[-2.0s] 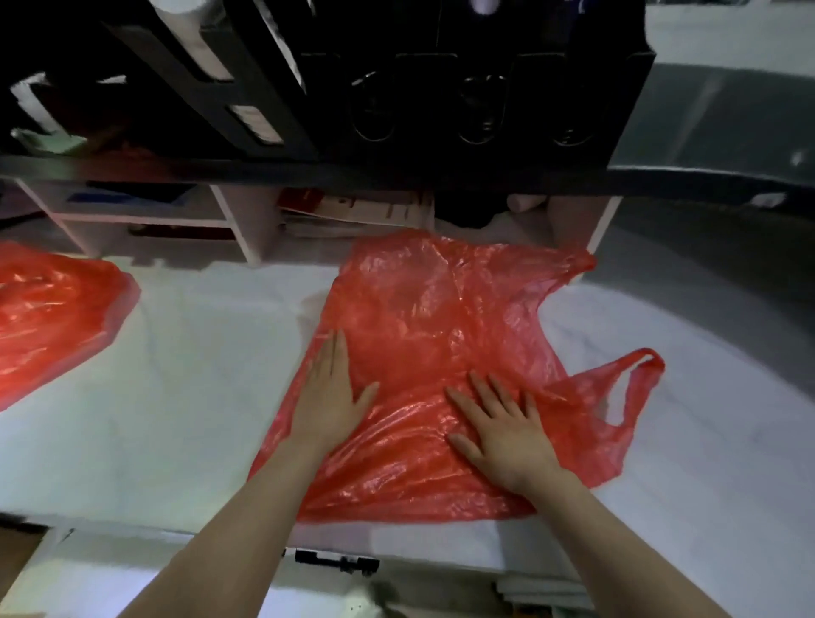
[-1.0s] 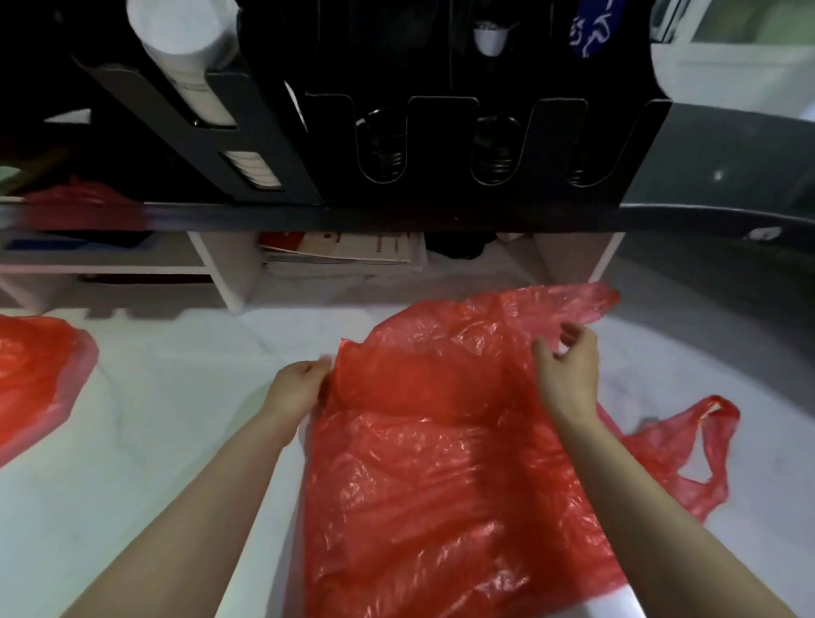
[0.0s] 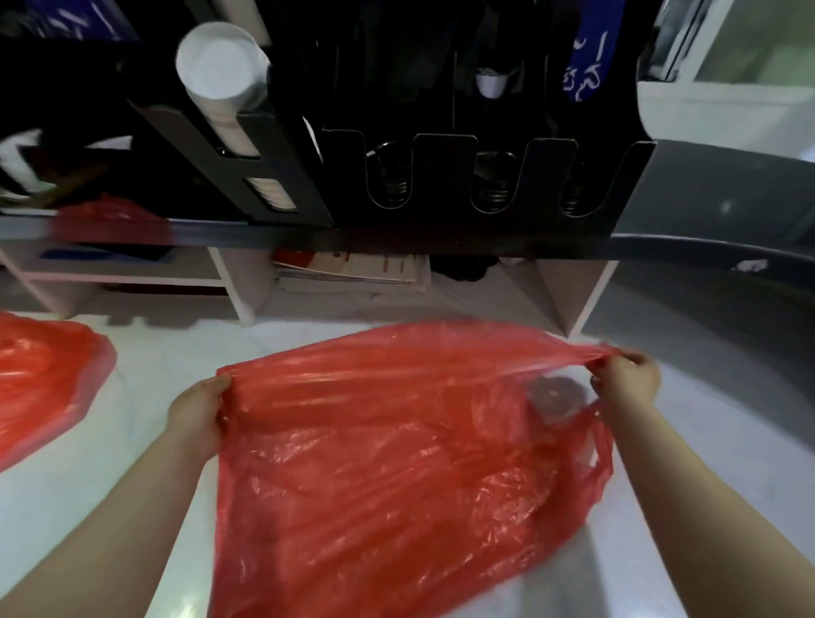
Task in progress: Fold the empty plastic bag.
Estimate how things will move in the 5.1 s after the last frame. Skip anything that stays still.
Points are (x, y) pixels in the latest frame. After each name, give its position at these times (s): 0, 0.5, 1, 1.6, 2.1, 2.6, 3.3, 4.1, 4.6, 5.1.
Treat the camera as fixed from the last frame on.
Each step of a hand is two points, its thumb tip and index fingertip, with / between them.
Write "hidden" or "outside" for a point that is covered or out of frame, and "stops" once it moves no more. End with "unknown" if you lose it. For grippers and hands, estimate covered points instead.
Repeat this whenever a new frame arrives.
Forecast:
red plastic bag: (401, 459) (411, 492) (440, 479) (447, 482) (459, 472) (454, 488) (477, 505) (481, 539) (471, 512) (462, 470)
left hand: (231, 381)/(229, 384) (266, 346)/(269, 359) (366, 395)/(351, 354) (374, 409)/(354, 361) (358, 467)/(339, 426) (356, 527)/(327, 470) (339, 588)/(307, 532) outside/(296, 551) (338, 599)/(309, 523) (337, 552)/(310, 484)
right hand: (599, 361)/(597, 351) (660, 401)/(687, 401) (475, 387)/(477, 362) (526, 374)/(555, 357) (508, 477)/(522, 427) (568, 507)/(574, 460) (746, 608)/(741, 596) outside/(488, 613) outside/(485, 579) (693, 585)/(656, 528)

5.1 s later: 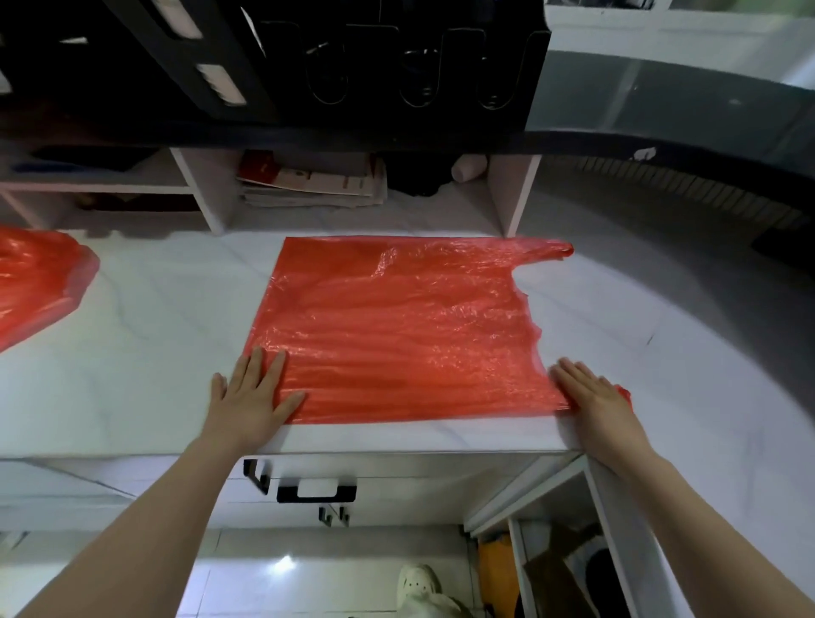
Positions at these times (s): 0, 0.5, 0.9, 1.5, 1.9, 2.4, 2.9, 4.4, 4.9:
red plastic bag: (401, 329) (404, 344) (390, 356) (405, 354) (404, 319) (393, 309) (376, 314) (360, 331) (355, 327)
left hand: (301, 391)/(279, 346) (292, 463)/(280, 386) (244, 449)/(266, 401) (218, 433)/(248, 409) (242, 382)/(248, 384) (210, 341)/(223, 342) (179, 329)/(193, 332) (207, 347)/(202, 369) (202, 335)/(182, 332)
right hand: (575, 400)/(553, 365) (593, 402)/(568, 374) (638, 390)/(643, 384) (562, 392)/(552, 371) (550, 333)/(598, 296) (495, 351)/(517, 315) (491, 312)/(503, 315) (486, 337)/(488, 335) (487, 335)/(485, 336)

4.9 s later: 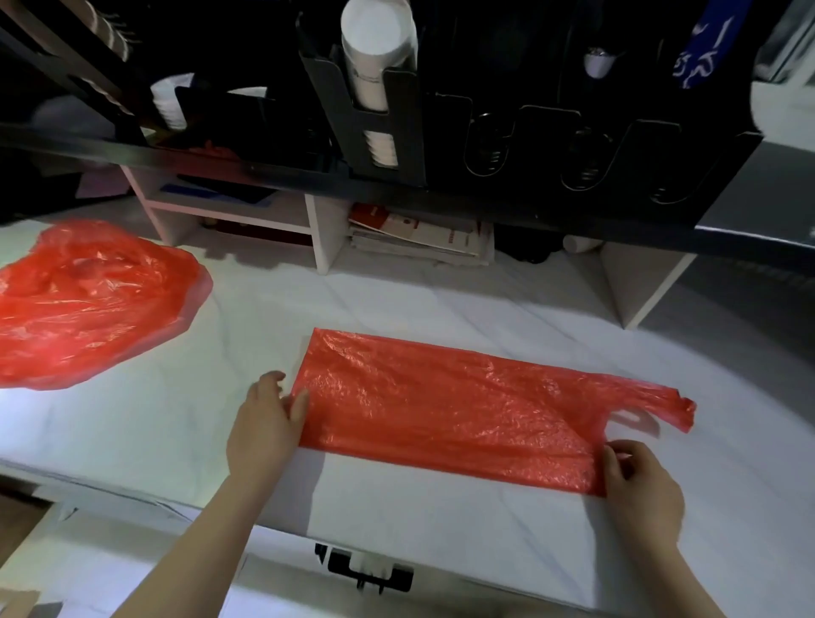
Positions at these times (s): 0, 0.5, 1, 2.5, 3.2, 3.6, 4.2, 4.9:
red plastic bag: (458, 410) (455, 410) (450, 411) (433, 384) (468, 359) (513, 396) (538, 412) (545, 406)
left hand: (303, 389)/(282, 379) (378, 394)/(366, 353) (380, 394)/(366, 352) (329, 368)/(313, 336) (374, 392)/(370, 357) (418, 435)/(407, 419) (449, 466)/(436, 482) (489, 456)/(489, 416)
right hand: (608, 450)/(604, 449) (604, 453)/(603, 451) (463, 421)/(465, 381) (503, 463)/(515, 425) (447, 445)/(462, 410) (531, 454)/(548, 436) (516, 502)/(533, 457) (515, 506)/(535, 456)

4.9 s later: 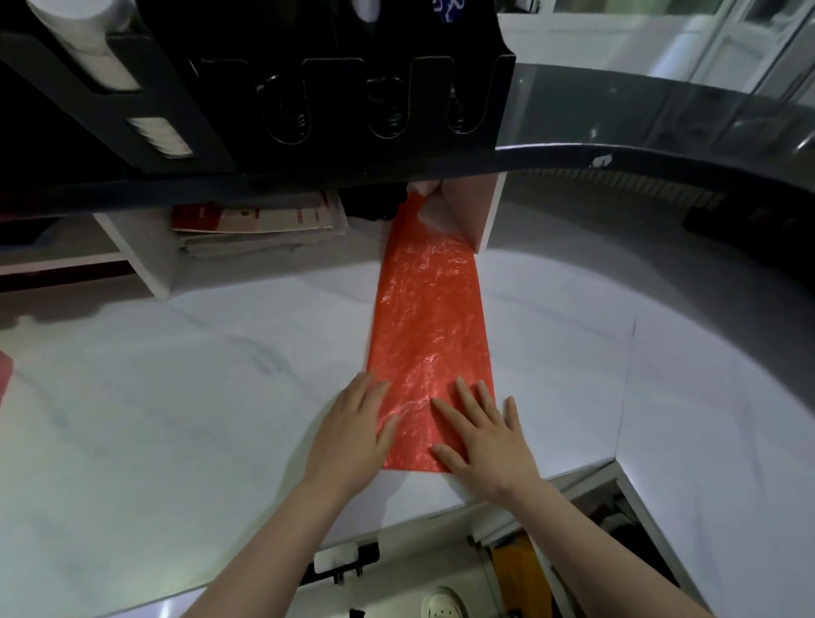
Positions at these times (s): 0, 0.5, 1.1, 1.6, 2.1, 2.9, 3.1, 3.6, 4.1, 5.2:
red plastic bag: (429, 344) (426, 346) (432, 352) (445, 367) (440, 350) (427, 357) stops
left hand: (397, 409)/(387, 373) (413, 413)/(395, 366) (412, 414)/(389, 365) (420, 504)/(415, 425) (384, 457)/(403, 434) (378, 434)/(378, 434) (377, 430)/(374, 429) (394, 426)/(392, 400) (439, 438)/(427, 390) (417, 443)/(425, 392)
right hand: (432, 440)/(437, 390) (458, 408)/(464, 366) (480, 505)/(473, 423) (513, 487)/(495, 447) (515, 427)/(504, 440) (501, 395)/(506, 411) (496, 390)/(508, 410) (495, 394)/(507, 410) (452, 441)/(457, 384) (492, 442)/(476, 416)

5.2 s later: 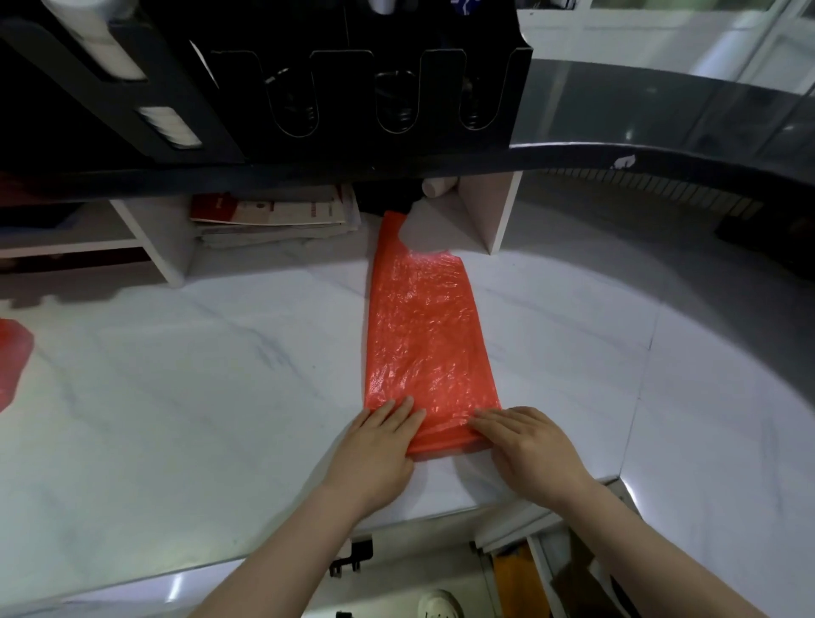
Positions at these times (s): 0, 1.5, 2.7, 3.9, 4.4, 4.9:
red plastic bag: (427, 353) (420, 349) (415, 354) (411, 372) (418, 375) (420, 380)
left hand: (412, 445)/(423, 393) (371, 406)/(367, 406) (414, 428)/(403, 377) (374, 413)/(353, 377) (392, 418)/(404, 368) (415, 446)/(411, 389)
right hand: (489, 450)/(473, 421) (490, 399)/(494, 416) (452, 426)/(454, 374) (475, 417)/(478, 383) (478, 413)/(474, 397) (436, 426)/(452, 374)

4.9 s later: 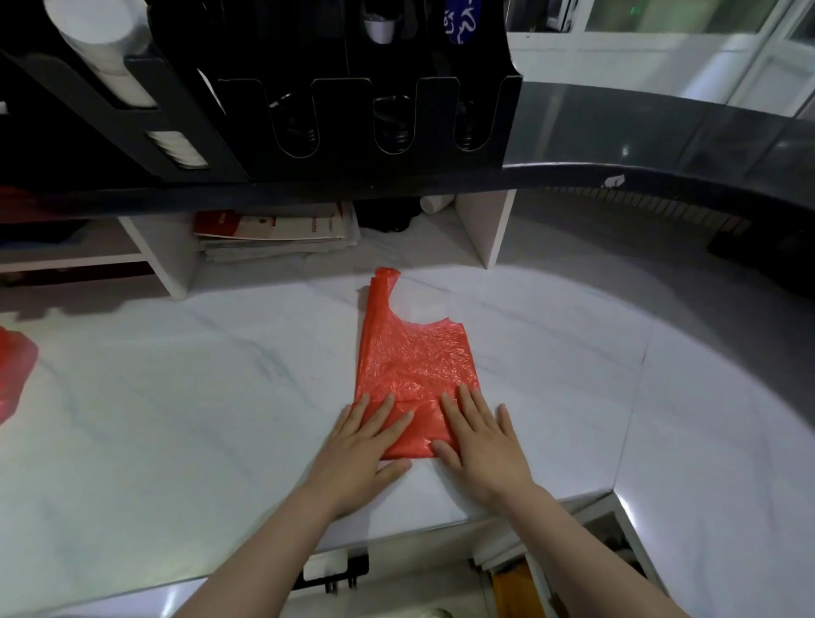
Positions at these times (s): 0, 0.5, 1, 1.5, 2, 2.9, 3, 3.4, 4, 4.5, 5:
red plastic bag: (416, 392) (414, 397) (416, 394) (411, 398) (417, 404) (423, 413) (417, 410) (417, 415) (413, 406) (414, 401) (401, 385)
left hand: (410, 458)/(408, 401) (379, 471)/(383, 404) (354, 412)/(356, 411) (353, 412)/(339, 376) (413, 445)/(410, 391) (371, 429)/(373, 411) (369, 418)/(365, 405) (389, 438)/(403, 396) (361, 407)/(355, 381) (398, 417)/(387, 375) (332, 380)/(307, 334)
right hand: (431, 439)/(448, 387) (471, 442)/(459, 403) (484, 412)/(480, 417) (471, 414)/(474, 398) (427, 440)/(432, 388) (477, 409)/(478, 410) (476, 400)/(479, 405) (452, 419)/(445, 382) (462, 401)/(467, 385) (454, 403)/(435, 377) (382, 360)/(370, 330)

